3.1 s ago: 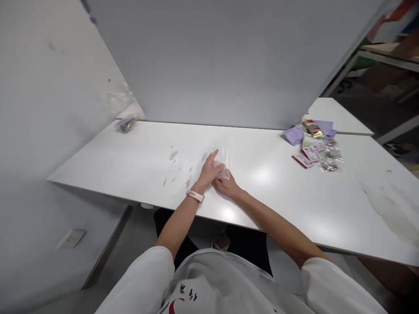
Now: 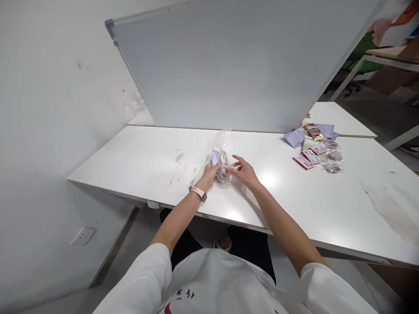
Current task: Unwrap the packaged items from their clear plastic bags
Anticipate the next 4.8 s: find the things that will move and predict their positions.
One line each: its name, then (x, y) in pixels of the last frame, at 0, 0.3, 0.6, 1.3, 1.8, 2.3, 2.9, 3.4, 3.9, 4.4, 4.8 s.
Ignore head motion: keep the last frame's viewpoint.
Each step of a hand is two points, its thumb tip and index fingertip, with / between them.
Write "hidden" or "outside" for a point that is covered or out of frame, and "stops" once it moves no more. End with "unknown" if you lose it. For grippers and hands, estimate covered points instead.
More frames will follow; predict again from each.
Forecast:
clear plastic wrap: (223, 157) (222, 163) (224, 186) (217, 181) (228, 180) (230, 176) (228, 179) (238, 183) stops
purple sachet: (215, 159) (215, 164) (214, 169) (220, 174) (231, 162) (238, 170) (238, 170) (238, 170) (238, 173) (230, 174) (233, 177)
gold foil snack packet: (223, 160) (225, 165) (225, 168) (226, 168) hidden hidden (243, 182) (243, 182) (243, 182) (243, 177) (241, 187)
small clear-wrapped brown snack: (222, 174) (222, 178) (223, 188) (223, 192) (233, 190) (244, 188) (246, 193) (247, 197) (242, 199) (254, 197) (245, 170)
left hand: (224, 161)/(222, 159) (214, 164)/(211, 158) (221, 178)/(217, 175) (197, 176)/(198, 170) (236, 171)/(237, 167) (234, 204)/(243, 202) (221, 192)/(229, 186) (228, 212)/(229, 190) (245, 183)/(241, 171) (244, 190)/(244, 176) (239, 189)/(236, 168)
right hand: (226, 168)/(231, 156) (235, 195)/(231, 192) (231, 185)/(226, 185) (224, 181)/(226, 183) (238, 173)/(234, 167) (251, 190)/(244, 186) (232, 194)/(231, 190) (282, 190)/(281, 196) (245, 195)/(245, 193) (253, 200)/(248, 189) (239, 170)/(243, 159)

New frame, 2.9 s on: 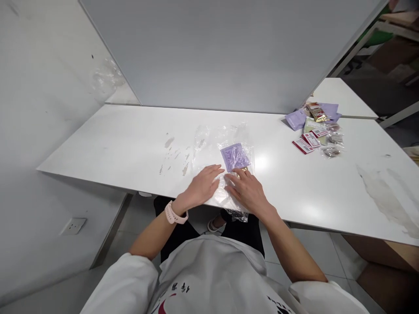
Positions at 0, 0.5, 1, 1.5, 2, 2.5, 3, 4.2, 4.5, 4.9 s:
clear plastic wrap: (224, 167) (234, 171) (233, 171) (233, 171) (233, 171) (233, 171) (233, 171) (204, 179) (195, 167) (158, 166)
purple sachet: (235, 157) (235, 157) (235, 161) (226, 161) (228, 164) (230, 164) (235, 162) (289, 154) stops
gold foil snack packet: (244, 170) (244, 170) (244, 170) (241, 166) (238, 175) (237, 176) (236, 177) (293, 170) stops
small clear-wrapped brown snack: (243, 182) (244, 185) (239, 189) (251, 186) (241, 156) (239, 159) hidden (312, 167) stops
left hand: (217, 183)/(225, 176) (224, 202)/(225, 179) (243, 172)/(239, 158) (241, 178)/(241, 163) (236, 177)/(232, 155) (237, 179)/(227, 148) (236, 183)/(223, 150) (204, 160)/(202, 158) (201, 176)/(201, 159) (169, 167)/(167, 156)
right hand: (228, 183)/(227, 179) (282, 178)/(280, 184) (243, 185)/(243, 182) (251, 189)/(245, 178) (236, 156)/(240, 144) (227, 165)/(232, 144) (233, 162)/(239, 146) (214, 187)/(218, 160) (193, 158)/(193, 154) (168, 175)/(164, 166)

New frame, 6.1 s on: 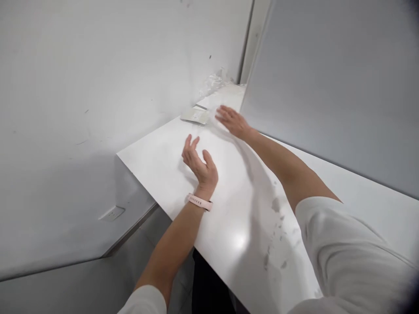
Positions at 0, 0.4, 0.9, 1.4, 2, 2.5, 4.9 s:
clear plastic wrap: (215, 112) (224, 82) hidden hidden hidden hidden hidden
clear plastic wrap: (196, 115) (193, 118) (235, 174) outside outside stops
green and silver foil sachet: (196, 115) (192, 118) (234, 173) outside outside stops
left hand: (203, 151)/(198, 139) (205, 152)/(203, 140) (223, 154)/(216, 142) outside outside outside outside
right hand: (223, 121)/(216, 119) (189, 120)/(194, 108) (241, 187)/(237, 170) outside unknown

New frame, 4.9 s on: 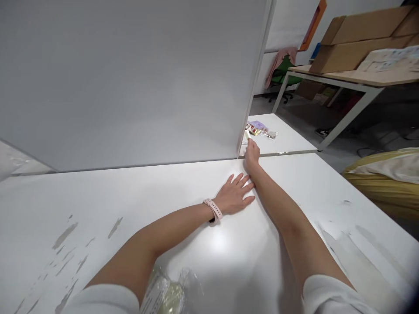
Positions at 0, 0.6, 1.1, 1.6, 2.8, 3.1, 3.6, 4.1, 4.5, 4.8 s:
clear plastic wrap: (174, 290) (174, 290) (159, 285) (157, 241) (143, 273) (154, 258) (158, 242) (162, 245) (151, 271) (158, 258)
green and silver foil sachet: (165, 297) (165, 297) (155, 285) (158, 226) (139, 261) (147, 253) (163, 241) (166, 234) (150, 261) (148, 244)
small clear-wrapped brown snack: hidden hidden hidden hidden (132, 291) (142, 266) (151, 250) (151, 242) hidden hidden
small pink wrapped candy: hidden hidden hidden hidden (120, 259) (122, 252) (156, 226) (155, 220) hidden hidden
left hand: (256, 197)/(256, 184) (251, 255)/(254, 241) outside/(107, 311) (123, 262)/(135, 233) (119, 208)/(121, 203) (108, 221)/(108, 210) (151, 243)/(155, 231) (158, 254)/(157, 221) (144, 262)/(162, 236) (144, 246)/(149, 226)

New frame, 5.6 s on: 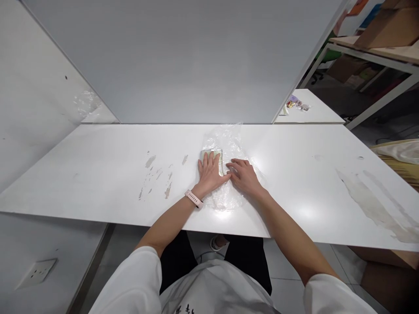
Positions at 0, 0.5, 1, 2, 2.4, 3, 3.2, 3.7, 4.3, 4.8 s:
clear plastic wrap: (226, 167) (219, 168) (233, 165) (214, 164) stops
green and silver foil sachet: (212, 162) (193, 157) (208, 164) (205, 164) stops
small clear-wrapped brown snack: hidden (197, 166) (215, 165) (217, 165) (217, 165) (217, 165) (216, 165) (213, 160) (202, 151) (203, 148)
small pink wrapped candy: hidden (199, 148) (212, 148) (212, 148) (212, 148) (212, 148) (212, 148) (212, 148) (212, 152) (212, 156)
left hand: (229, 174)/(221, 155) (191, 163)/(193, 144) (217, 167)/(211, 155) (198, 166)/(199, 166) (183, 156)/(191, 156) (198, 153)/(201, 150) (195, 158)/(195, 172) (199, 172)/(199, 162) (200, 173)/(199, 164) (200, 174)/(196, 158)
right hand: (230, 171)/(226, 166) (239, 169)/(235, 172) (250, 161)/(246, 160) (220, 177)/(216, 166) (220, 177)/(215, 167) (221, 176)/(215, 168) (221, 175)/(215, 170) (218, 162)/(214, 160) (203, 150)/(209, 148) (204, 150)/(211, 146)

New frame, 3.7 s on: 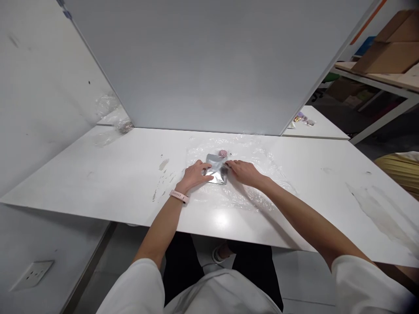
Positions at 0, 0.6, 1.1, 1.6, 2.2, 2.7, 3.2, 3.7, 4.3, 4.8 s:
green and silver foil sachet: (217, 169) (217, 170) (216, 170) (218, 167) (210, 162) (226, 161) (303, 165) (319, 140) (292, 127) (292, 127)
small clear-wrapped brown snack: (226, 166) (215, 157) (216, 154) (212, 166) (210, 168) (222, 162) (299, 162) (305, 140) (290, 125) (290, 125)
small pink wrapped candy: (223, 154) (224, 158) (224, 162) (226, 167) hidden hidden hidden hidden (290, 134) (290, 134)
left hand: (213, 177)/(212, 167) (213, 178)/(212, 168) (213, 178)/(209, 162) (213, 177)/(212, 159) (217, 177)/(209, 151) (221, 178)/(217, 154) (193, 163)/(196, 160) (308, 162)/(304, 149) (316, 150)/(314, 136) (313, 180)/(305, 170)
right hand: (231, 168)/(227, 166) (217, 155)/(222, 154) (218, 156)/(225, 152) (219, 156)/(227, 151) (206, 167)/(216, 154) (223, 159)/(229, 153) (305, 160)/(310, 160) (314, 139)/(339, 137) (318, 127)/(324, 126) (313, 163)/(311, 158)

